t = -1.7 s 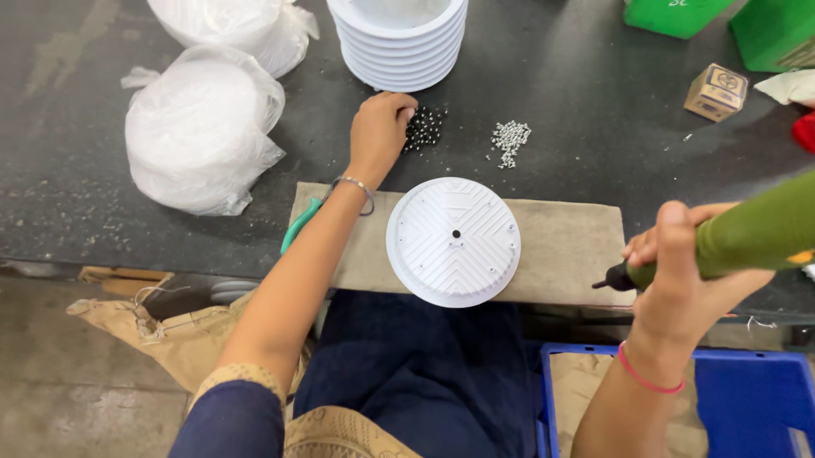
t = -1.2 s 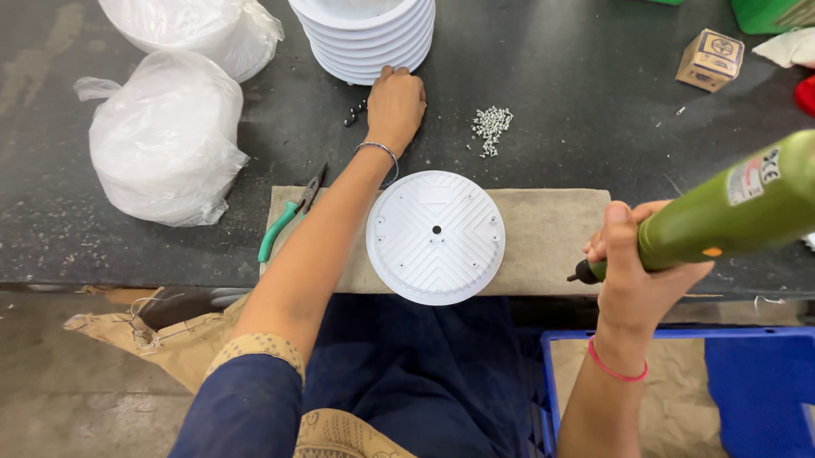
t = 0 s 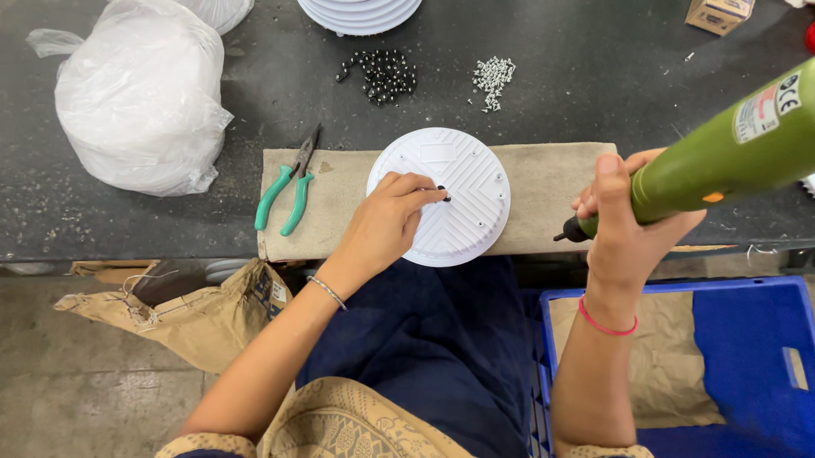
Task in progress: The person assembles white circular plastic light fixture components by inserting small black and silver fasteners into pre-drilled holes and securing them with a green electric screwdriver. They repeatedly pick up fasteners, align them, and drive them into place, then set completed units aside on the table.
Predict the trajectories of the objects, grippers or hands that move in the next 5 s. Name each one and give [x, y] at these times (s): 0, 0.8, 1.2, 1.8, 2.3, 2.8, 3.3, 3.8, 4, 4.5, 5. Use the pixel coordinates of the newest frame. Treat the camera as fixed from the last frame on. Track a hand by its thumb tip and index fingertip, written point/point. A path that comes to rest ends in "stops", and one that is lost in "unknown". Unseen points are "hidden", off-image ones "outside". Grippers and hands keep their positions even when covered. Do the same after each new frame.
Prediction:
green electric screwdriver: [707, 165] [597, 105] [675, 129] [701, 174] [683, 176] [689, 169] [695, 88] [685, 112] [682, 116] [620, 80] [595, 95]
small black fastener clip: [444, 198] [443, 201] [446, 193] [436, 123] [429, 71] stops
small black fastener clip: hidden hidden hidden hidden hidden [404, 56] [442, 193] stops
left hand: [417, 212]/[442, 195] [417, 236]/[441, 195] [443, 197]/[441, 191] [391, 59]/[400, 49] [382, 57]/[385, 48] [398, 60]/[398, 54] [435, 201]/[437, 193] [432, 214]/[442, 198] [415, 217]/[440, 194] [417, 237]/[441, 196] [417, 235]/[440, 195]
right hand: [608, 156]/[622, 175] [487, 121]/[505, 130] [562, 131]/[576, 143] [601, 160]/[618, 172] [593, 165]/[607, 177] [598, 159]/[607, 173] [592, 123]/[599, 125] [590, 130]/[599, 145] [578, 120]/[595, 139] [503, 99]/[522, 112] [483, 103]/[495, 116]

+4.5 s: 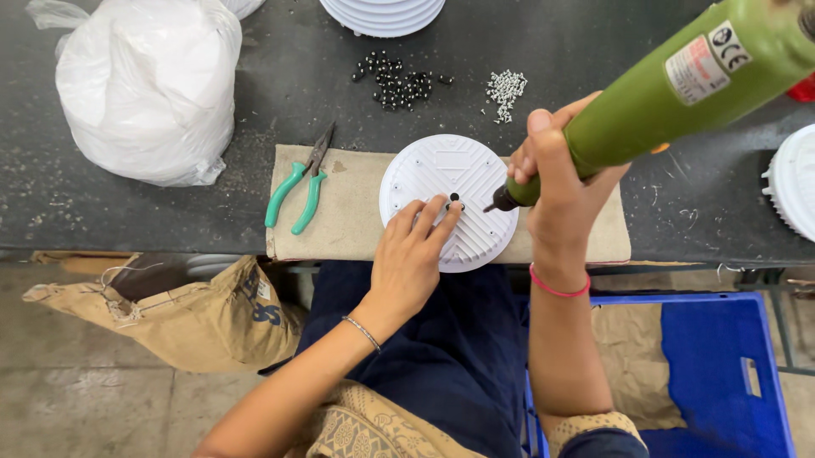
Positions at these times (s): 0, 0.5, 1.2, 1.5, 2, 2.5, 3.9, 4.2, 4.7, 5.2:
green electric screwdriver: [643, 108] [605, 120] [583, 117] [570, 117] [609, 136] [601, 133] [527, 5] stops
white round ribbed light housing: [450, 202] [448, 203] [447, 202] [447, 201] [447, 202] [444, 201] [430, 225] [442, 259] [472, 215] [469, 195]
small black fastener clip: [456, 207] [456, 207] [458, 206] [458, 207] [456, 206] [456, 206] [432, 224] hidden hidden hidden
left hand: [428, 243]/[456, 204] [428, 241]/[455, 203] [433, 240]/[451, 204] [434, 241]/[452, 205] [433, 235]/[441, 195] [430, 230]/[429, 183] [406, 272]/[416, 255] [372, 322]/[383, 306] [401, 246]/[412, 237] [220, 71]/[228, 47]
right hand: [540, 119]/[556, 132] [517, 119]/[527, 134] [505, 120]/[517, 135] [496, 123]/[511, 137] [519, 131]/[531, 143] [518, 129]/[529, 141] [532, 159]/[513, 163] [545, 165]/[507, 181] [528, 172]/[518, 165] [556, 144]/[547, 145]

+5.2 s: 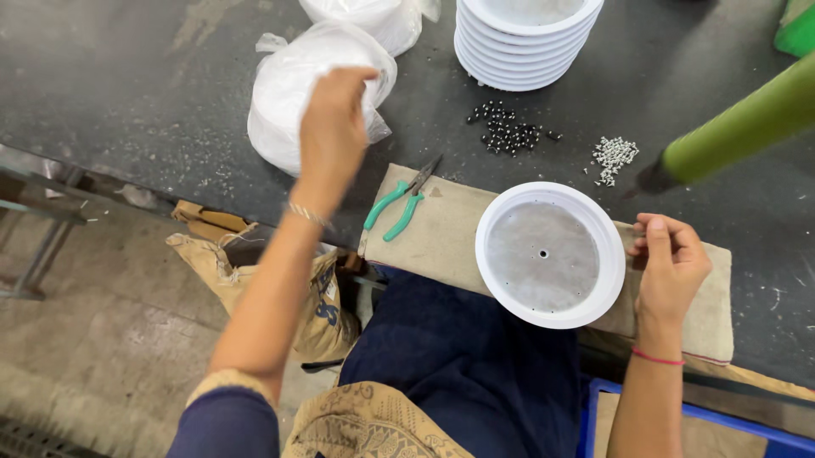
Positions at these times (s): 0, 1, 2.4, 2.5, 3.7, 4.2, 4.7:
white translucent diffuser disc: [325, 92] [351, 113] [536, 298] [542, 281] [545, 254] [543, 257] [538, 268]
left hand: [364, 100]/[376, 82] [312, 131]/[302, 114] [473, 278]/[472, 251] [481, 263]/[479, 239] [492, 254]/[487, 220] [471, 201]/[468, 182] [512, 199]/[489, 208]
right hand: [657, 221]/[647, 219] [658, 227]/[644, 224] [608, 320]/[613, 307] [612, 303]/[615, 290] [610, 274]/[617, 261] [633, 310]/[627, 297] [605, 337]/[595, 312]

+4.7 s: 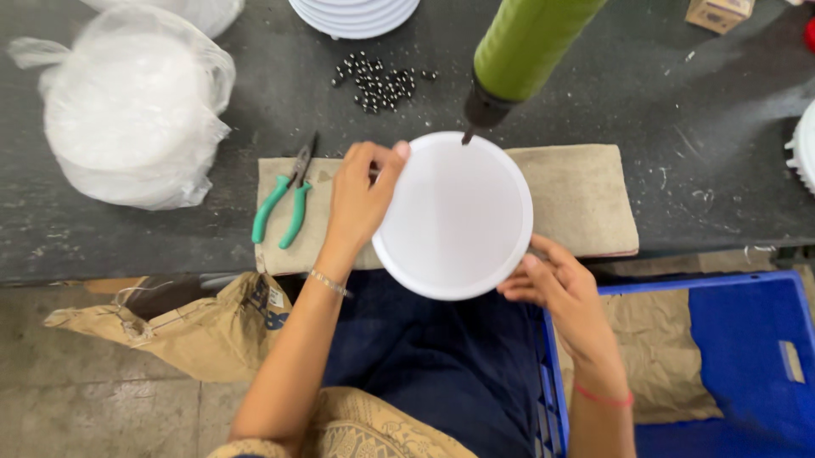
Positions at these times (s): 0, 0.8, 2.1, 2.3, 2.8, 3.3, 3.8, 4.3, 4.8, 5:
white round ribbed light housing: [452, 216] [453, 251] [423, 272] stops
left hand: [405, 154]/[388, 170] [430, 258]/[435, 225] [420, 307]/[426, 285] [423, 306]/[427, 286] [410, 304]/[425, 287] [398, 300]/[426, 285] [390, 300]/[422, 285] [417, 306]/[421, 292] [425, 311]/[419, 295] [426, 311]/[419, 295]
right hand: [531, 260]/[519, 238] [478, 258]/[491, 219] [479, 294]/[475, 282] [478, 295]/[476, 283] [476, 298]/[476, 283] stops

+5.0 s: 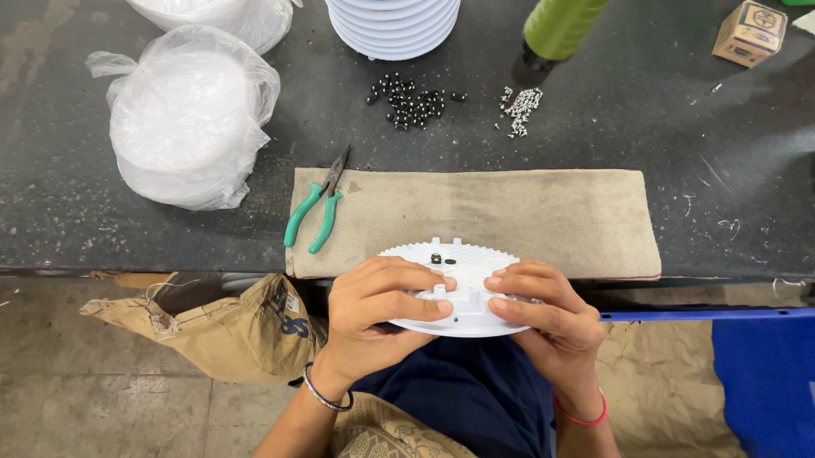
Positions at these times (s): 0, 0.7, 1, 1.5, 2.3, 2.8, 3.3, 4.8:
white round ribbed light housing: [457, 289] [459, 290] [457, 289] [469, 273] [451, 227] [486, 263] [488, 269] [468, 273]
left hand: [448, 324]/[443, 308] [443, 326]/[448, 309] [440, 323]/[449, 308] [436, 297]/[442, 279] [433, 237]/[424, 213] [468, 285]/[481, 267] [475, 296]/[490, 278] [465, 291]/[462, 253]
right hand: [492, 318]/[495, 301] [494, 319]/[496, 305] [493, 318]/[495, 302] [489, 291]/[531, 240] [492, 249]/[530, 209] [523, 137]/[524, 127] [503, 120]/[507, 118] [512, 295]/[490, 286]

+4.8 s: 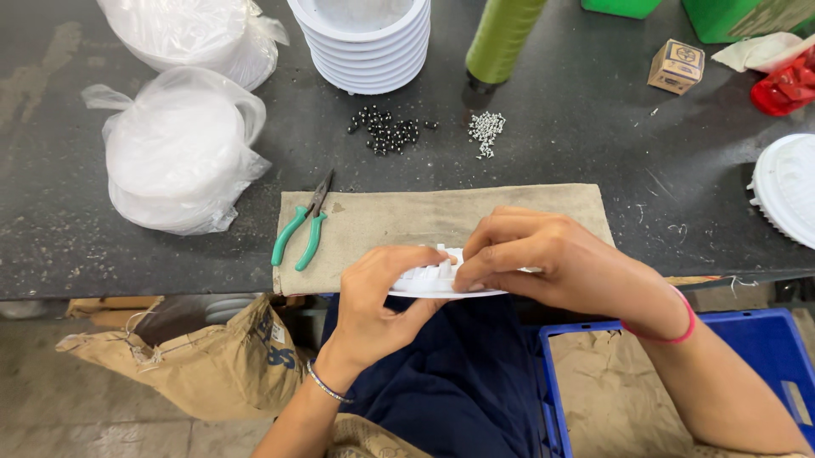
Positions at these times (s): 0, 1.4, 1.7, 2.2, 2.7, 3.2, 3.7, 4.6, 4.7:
right hand: [482, 292]/[462, 284] [484, 296]/[462, 283] [489, 272]/[469, 254] [481, 295]/[462, 283] [477, 288]/[458, 279] [484, 288]/[463, 283] [483, 285]/[456, 278] [509, 228]/[505, 204] [540, 165]/[567, 134]

